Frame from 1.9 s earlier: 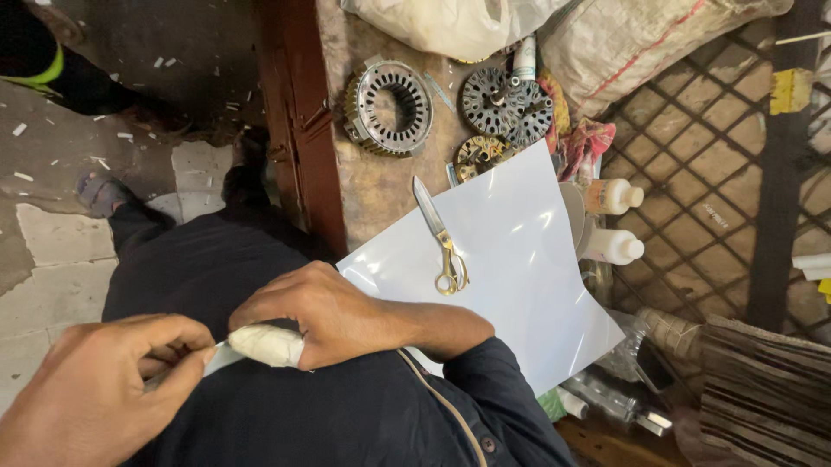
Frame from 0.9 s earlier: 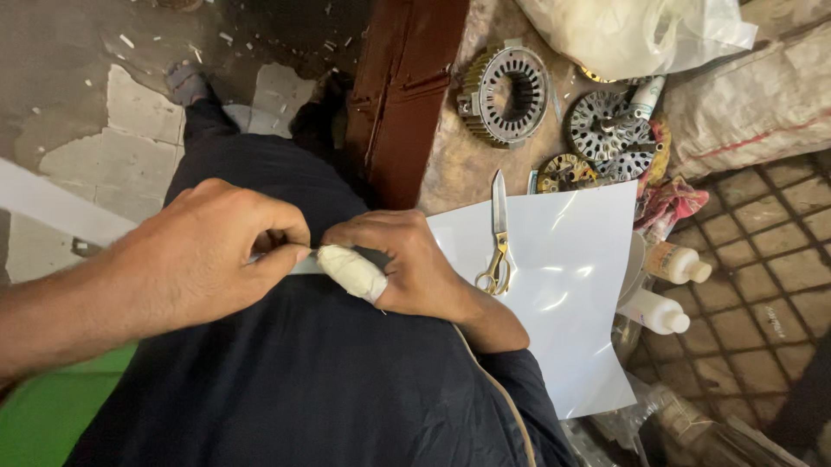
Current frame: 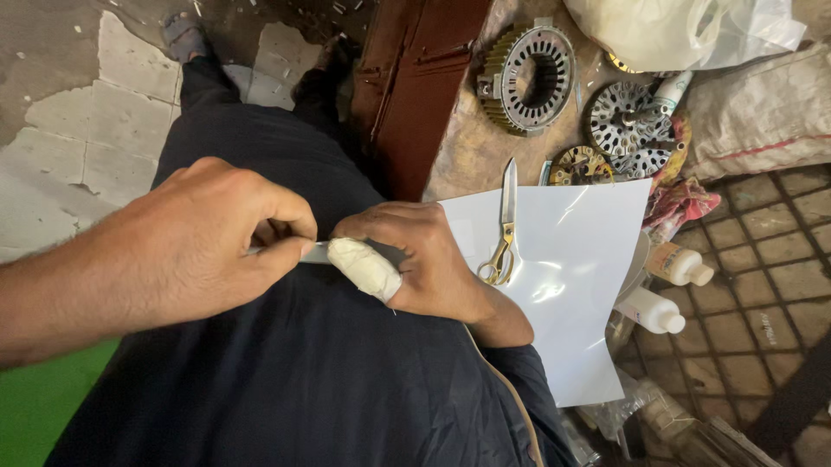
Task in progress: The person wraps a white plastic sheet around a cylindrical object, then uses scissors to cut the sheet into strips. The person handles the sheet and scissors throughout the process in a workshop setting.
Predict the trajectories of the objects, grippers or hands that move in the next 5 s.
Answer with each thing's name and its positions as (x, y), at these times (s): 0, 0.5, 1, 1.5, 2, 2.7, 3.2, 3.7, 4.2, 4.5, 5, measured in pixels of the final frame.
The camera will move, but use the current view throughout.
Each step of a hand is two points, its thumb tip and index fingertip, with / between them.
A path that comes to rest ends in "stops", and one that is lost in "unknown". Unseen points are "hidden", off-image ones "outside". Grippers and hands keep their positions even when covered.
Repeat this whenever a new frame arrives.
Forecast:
long white plastic strip: (318, 253) (316, 253) (316, 254) (316, 257) (308, 257) (292, 270) (296, 270) (300, 267) (323, 260) stops
left hand: (302, 255)/(304, 251) (307, 256)/(309, 250) (314, 250)/(311, 254) (309, 258)/(304, 252) (297, 256)/(299, 247) (260, 273)/(268, 261) (265, 267)/(276, 260) (278, 272)/(285, 261) (297, 268)/(295, 264) (310, 266)/(304, 263) (304, 263)/(302, 263)
right hand: (339, 267)/(339, 238) (335, 268)/(338, 238) (334, 268)/(333, 239) (333, 271)/(336, 241) (343, 282)/(331, 240) (344, 281)/(334, 246) (342, 278)/(335, 247) (337, 284)/(331, 253) (345, 273)/(344, 242) (342, 281)/(337, 242) (338, 277)/(340, 244)

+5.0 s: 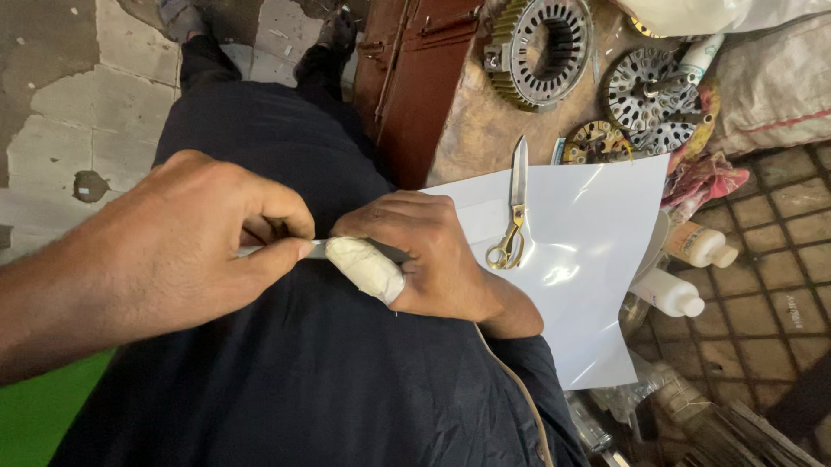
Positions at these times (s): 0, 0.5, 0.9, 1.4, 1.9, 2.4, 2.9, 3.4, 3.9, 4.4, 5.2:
long white plastic strip: (318, 248) (315, 250) (314, 255) (309, 253) (307, 255) (308, 251) (305, 250) (307, 252) (304, 263) (295, 260) (290, 262)
left hand: (302, 254)/(300, 254) (293, 253)/(298, 257) (311, 260)/(307, 261) (285, 258)/(287, 262) (292, 259)/(294, 256) (292, 259)/(297, 249) (289, 262)/(294, 261) (292, 259)/(296, 252) (291, 265)/(291, 254) (271, 264)/(278, 259) (258, 264)/(268, 261)
right hand: (337, 269)/(338, 234) (334, 267)/(335, 231) (329, 277)/(328, 241) (327, 270)/(328, 238) (329, 277)/(330, 241) (327, 269)/(329, 238) (318, 275)/(317, 239) (324, 271)/(327, 238) (332, 285)/(320, 243) stops

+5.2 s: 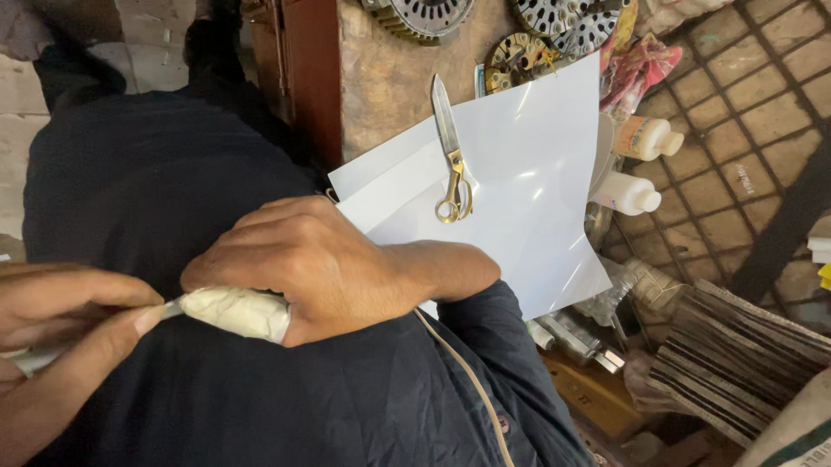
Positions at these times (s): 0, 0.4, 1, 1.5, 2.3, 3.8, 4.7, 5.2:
long white plastic strip: (171, 309) (175, 306) (153, 318) (174, 307) (171, 309) (166, 310) (162, 320) (157, 318)
left hand: (147, 313)/(159, 305) (160, 306)/(163, 292) (156, 314)/(155, 302) (133, 325)/(145, 328) (145, 324)/(153, 324) (150, 323)/(161, 305) (150, 332)/(157, 327) (168, 318)/(155, 307)
right hand: (212, 328)/(188, 288) (215, 321)/(189, 280) (210, 333)/(174, 290) (200, 321)/(192, 283) (194, 330)/(185, 289) (190, 330)/(181, 291) (186, 341)/(174, 303) (191, 332)/(174, 297)

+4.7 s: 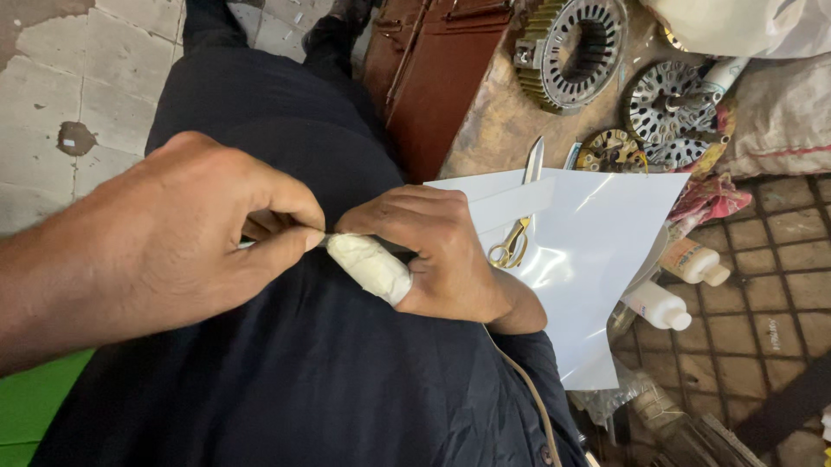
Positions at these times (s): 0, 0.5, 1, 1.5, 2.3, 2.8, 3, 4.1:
left hand: (314, 245)/(310, 245) (322, 241)/(312, 229) (318, 234)/(311, 228) (314, 237)/(314, 230) (318, 243)/(314, 242) (316, 240)/(311, 242) (325, 234)/(322, 235) (315, 244)/(319, 230)
right hand: (338, 263)/(343, 229) (346, 257)/(347, 224) (355, 264)/(349, 222) (343, 254)/(346, 222) (340, 260)/(341, 227) stops

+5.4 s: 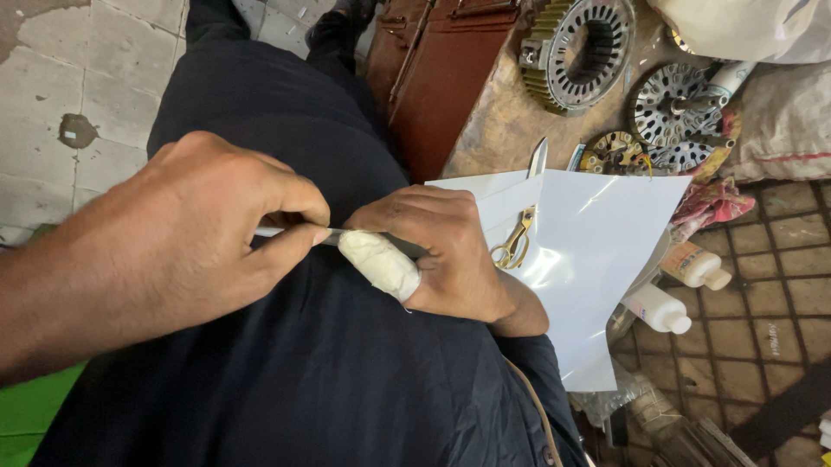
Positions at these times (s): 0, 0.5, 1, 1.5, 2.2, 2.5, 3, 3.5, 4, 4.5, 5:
left hand: (319, 245)/(317, 232) (326, 243)/(317, 240) (322, 238)/(322, 237) (304, 247)/(302, 247) (331, 246)/(330, 239) (322, 250)/(321, 244) (329, 242)/(329, 240) (319, 249)/(318, 240) (316, 245)/(318, 233) (317, 248)/(320, 241) (329, 247)/(324, 233)

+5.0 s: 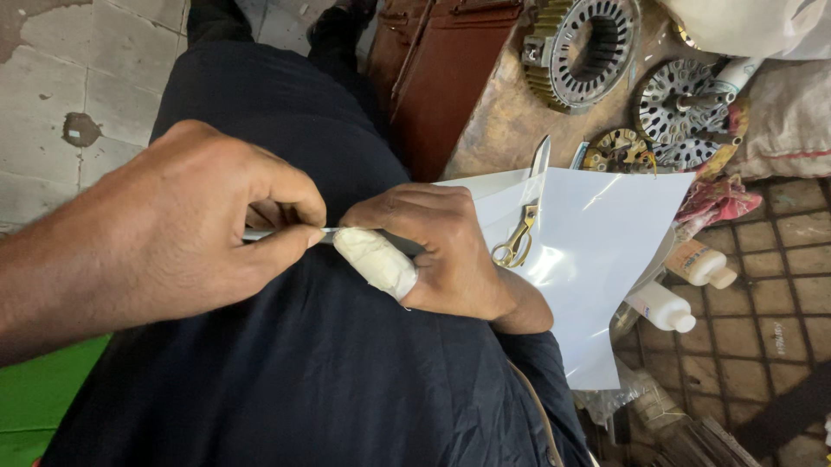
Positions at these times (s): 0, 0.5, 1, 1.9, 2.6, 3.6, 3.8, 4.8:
left hand: (329, 243)/(324, 229) (323, 235)/(320, 235) (314, 241)/(316, 231) (317, 238)/(322, 232) (296, 233)/(303, 228) (293, 228)/(303, 228) stops
right hand: (342, 262)/(346, 224) (338, 257)/(341, 222) (339, 264)/(342, 228) (341, 265)/(337, 223) (342, 249)/(343, 217) stops

